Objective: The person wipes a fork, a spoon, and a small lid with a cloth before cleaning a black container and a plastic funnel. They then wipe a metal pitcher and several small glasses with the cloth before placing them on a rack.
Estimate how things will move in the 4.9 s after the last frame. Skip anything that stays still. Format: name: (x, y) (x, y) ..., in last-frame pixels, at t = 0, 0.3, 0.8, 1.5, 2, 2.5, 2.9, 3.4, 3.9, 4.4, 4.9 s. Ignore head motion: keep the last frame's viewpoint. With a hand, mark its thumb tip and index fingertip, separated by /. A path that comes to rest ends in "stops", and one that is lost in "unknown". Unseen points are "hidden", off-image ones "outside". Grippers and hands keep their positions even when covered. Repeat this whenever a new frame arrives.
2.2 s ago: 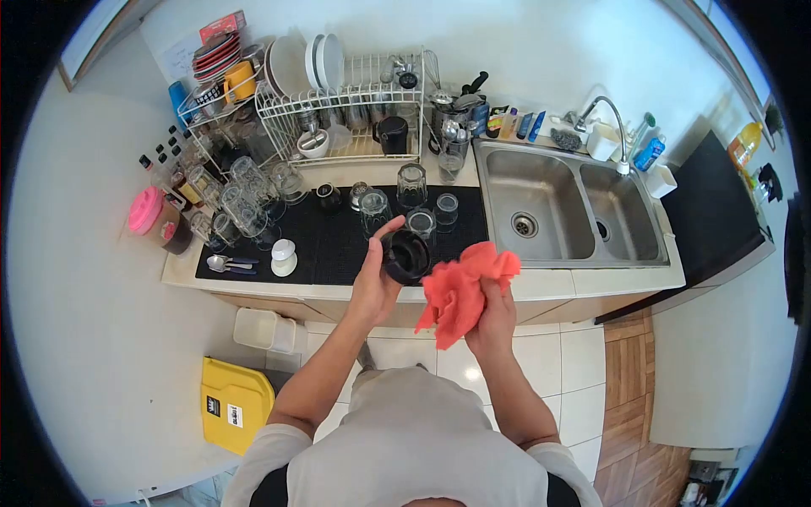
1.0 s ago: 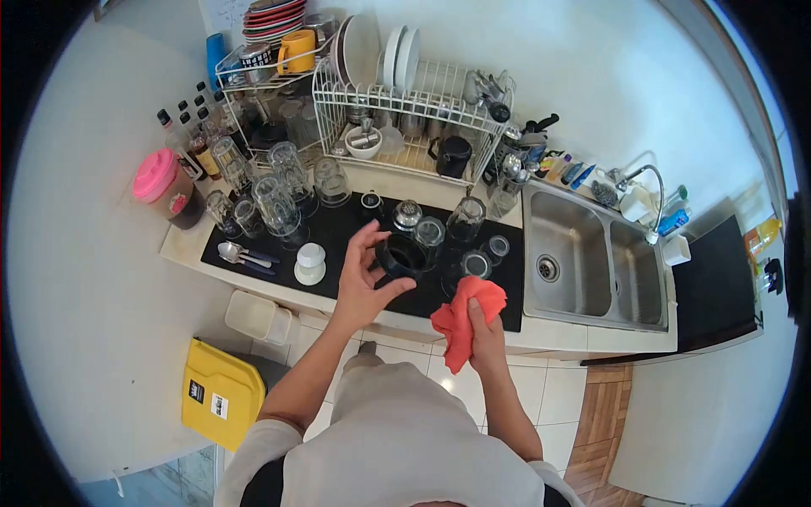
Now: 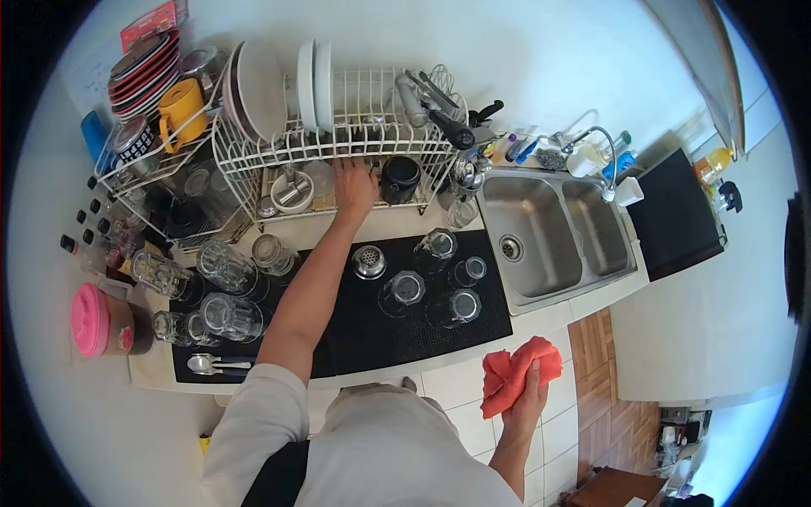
red cloth: (517, 373) (521, 369) (531, 383) (554, 377) (526, 364) (558, 374) (572, 363) (568, 361) (564, 392) (574, 385) (559, 374)
translucent plastic funnel: (321, 179) (324, 173) (329, 164) (373, 249) (481, 380) (515, 379) (530, 362) (512, 362) (532, 365) (543, 362) (555, 338)
left hand: (370, 172)/(357, 153) (332, 150)/(328, 138) (317, 143)/(311, 137) (353, 283)/(352, 273) (457, 408)/(464, 391) (509, 389)/(511, 366) (517, 384)/(526, 359) (512, 394)/(513, 358) (534, 383)/(541, 352) (543, 376)/(538, 353) (545, 388)/(543, 367)
right hand: (541, 362)/(530, 352) (542, 358)/(532, 347) (554, 373)/(543, 362) (576, 389)/(560, 360) (540, 353)/(512, 344) (572, 365)/(551, 350) (590, 348)/(568, 340) (593, 349)/(567, 334) (584, 384)/(579, 374) (588, 358)/(571, 358) (597, 361)/(577, 355)

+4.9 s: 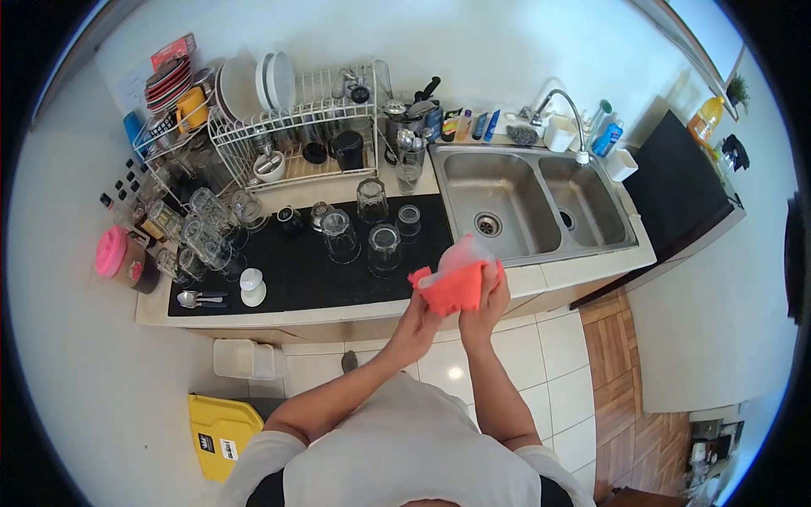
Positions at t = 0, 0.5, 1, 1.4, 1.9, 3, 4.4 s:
red cloth: (454, 288) (465, 284) (479, 287) (473, 288) (472, 287) (465, 284) (495, 287)
translucent plastic funnel: (461, 257) (466, 250) (458, 268) (456, 271) (459, 267) (442, 275) (454, 273)
left hand: (443, 308)/(444, 286) (460, 314)/(453, 268) (435, 305)/(441, 286) (434, 307)/(432, 289) (430, 289)/(430, 286) (426, 301)/(421, 291) (435, 280)/(430, 273)
right hand: (488, 263)/(474, 265) (480, 268)/(474, 264) (492, 264)/(478, 265) (473, 281)/(471, 276) (465, 291)/(462, 286) (455, 289)/(452, 282) (516, 278)/(494, 261)

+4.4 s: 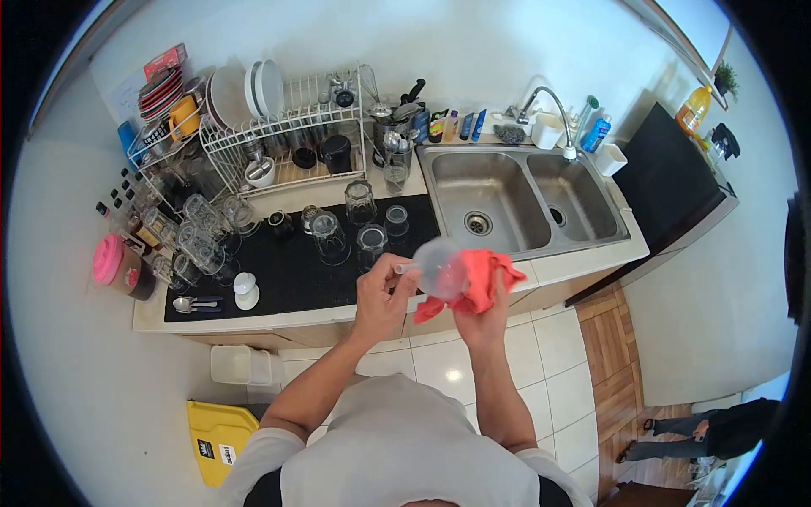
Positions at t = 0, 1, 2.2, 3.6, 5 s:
red cloth: (479, 280) (457, 291) (661, 244) (444, 345) (480, 316)
translucent plastic funnel: (437, 267) (411, 250) (297, 243) (292, 152) (283, 158)
left hand: (418, 274)/(414, 268) (396, 262)/(388, 262) (274, 237)/(272, 234) (276, 134)/(274, 133) (311, 166)/(310, 155)
right hand: (500, 270)/(477, 254) (447, 306)/(450, 285) (668, 213)/(703, 178) (437, 344)/(479, 314) (532, 325)/(538, 313)

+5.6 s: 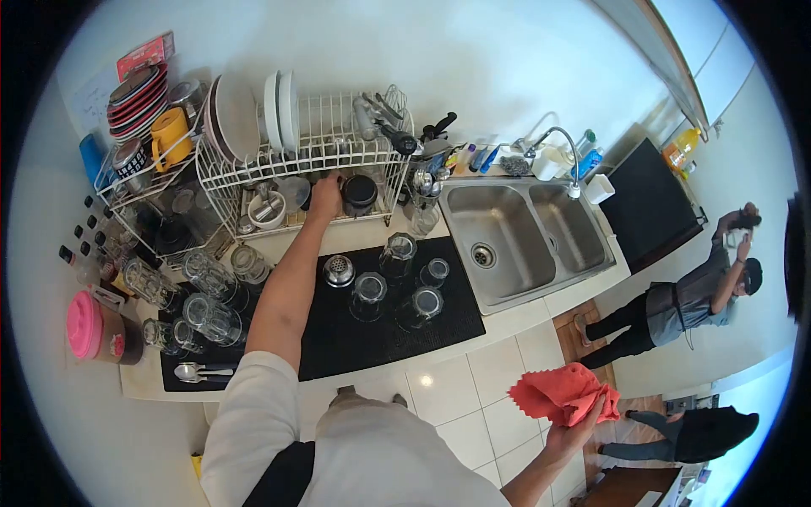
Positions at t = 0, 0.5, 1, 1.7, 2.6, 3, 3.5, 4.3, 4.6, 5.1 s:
red cloth: (564, 394) (550, 360) (475, 345) (549, 369) (596, 362) (602, 355) (607, 359) (579, 369) (594, 375) (603, 384)
black metal pitcher: (359, 195) (325, 221) (435, 316) (516, 358) (582, 354) (587, 336) (568, 365) (545, 363) (545, 384) (543, 384)
left hand: (337, 184)/(339, 177) (306, 224)/(298, 212) (413, 320)/(424, 301) (515, 348)/(526, 327) (574, 367)/(567, 362) (580, 357)/(570, 359) (563, 386)/(553, 354) (545, 397)/(538, 354) (546, 407)/(560, 361) (539, 406)/(555, 360)
right hand: (606, 401)/(598, 384) (580, 374)/(573, 351) (476, 354)/(475, 312) (556, 363)/(552, 344) (594, 359)/(588, 345) (603, 357)/(601, 340) (607, 361)/(611, 347) (579, 368)/(582, 356) (606, 370)/(597, 354) (604, 389)/(595, 361)

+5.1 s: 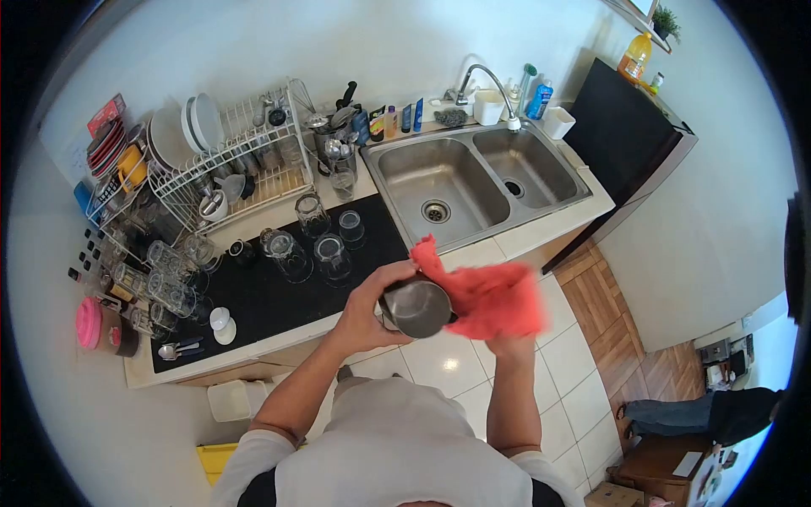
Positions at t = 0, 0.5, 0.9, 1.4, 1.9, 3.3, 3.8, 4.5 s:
red cloth: (489, 298) (444, 282) (418, 290) (366, 256) (312, 251) (449, 329) (454, 304) (421, 303)
black metal pitcher: (416, 307) (410, 306) (350, 285) (322, 282) (276, 257) (258, 156) (256, 153) (261, 170)
left hand: (418, 336)/(412, 271) (414, 338)/(389, 276) (361, 314)/(329, 271) (323, 320)/(287, 260) (259, 289)/(246, 240) (274, 162)/(255, 150) (277, 159)/(261, 144) (266, 183)/(258, 184)
right hand: (484, 301)/(473, 267) (443, 280)/(413, 271) (411, 290)/(413, 273) (357, 245)/(355, 243) (318, 240)/(316, 234) (477, 321)/(479, 315) (481, 293)/(484, 289) (455, 291)/(459, 286)

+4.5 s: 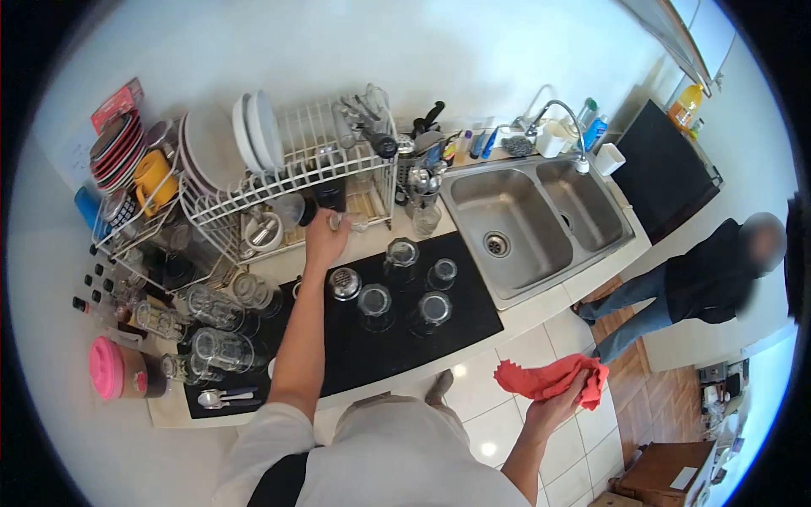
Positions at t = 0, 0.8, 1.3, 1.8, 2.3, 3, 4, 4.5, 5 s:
red cloth: (553, 379) (420, 358) (431, 375) (412, 397) (404, 405) (420, 415) (465, 362) (444, 356) (508, 372)
small clear shot glass: (345, 223) (349, 347) (396, 358) (390, 374) (391, 378) (405, 382) (341, 314) (388, 344) (366, 200)
left hand: (349, 219)/(335, 218) (332, 349)/(340, 339) (384, 364)/(385, 346) (381, 367)/(383, 358) (385, 355)/(384, 361) (400, 361)/(402, 363) (335, 323)/(354, 315) (392, 357)/(383, 332) (377, 218)/(365, 203)
right hand: (588, 373)/(585, 364) (427, 348)/(439, 327) (412, 396)/(410, 357) (393, 419)/(387, 389) (392, 416)/(390, 396) (407, 419)/(400, 390) (468, 376)/(468, 345) (434, 372)/(436, 347) (518, 375)/(517, 356)

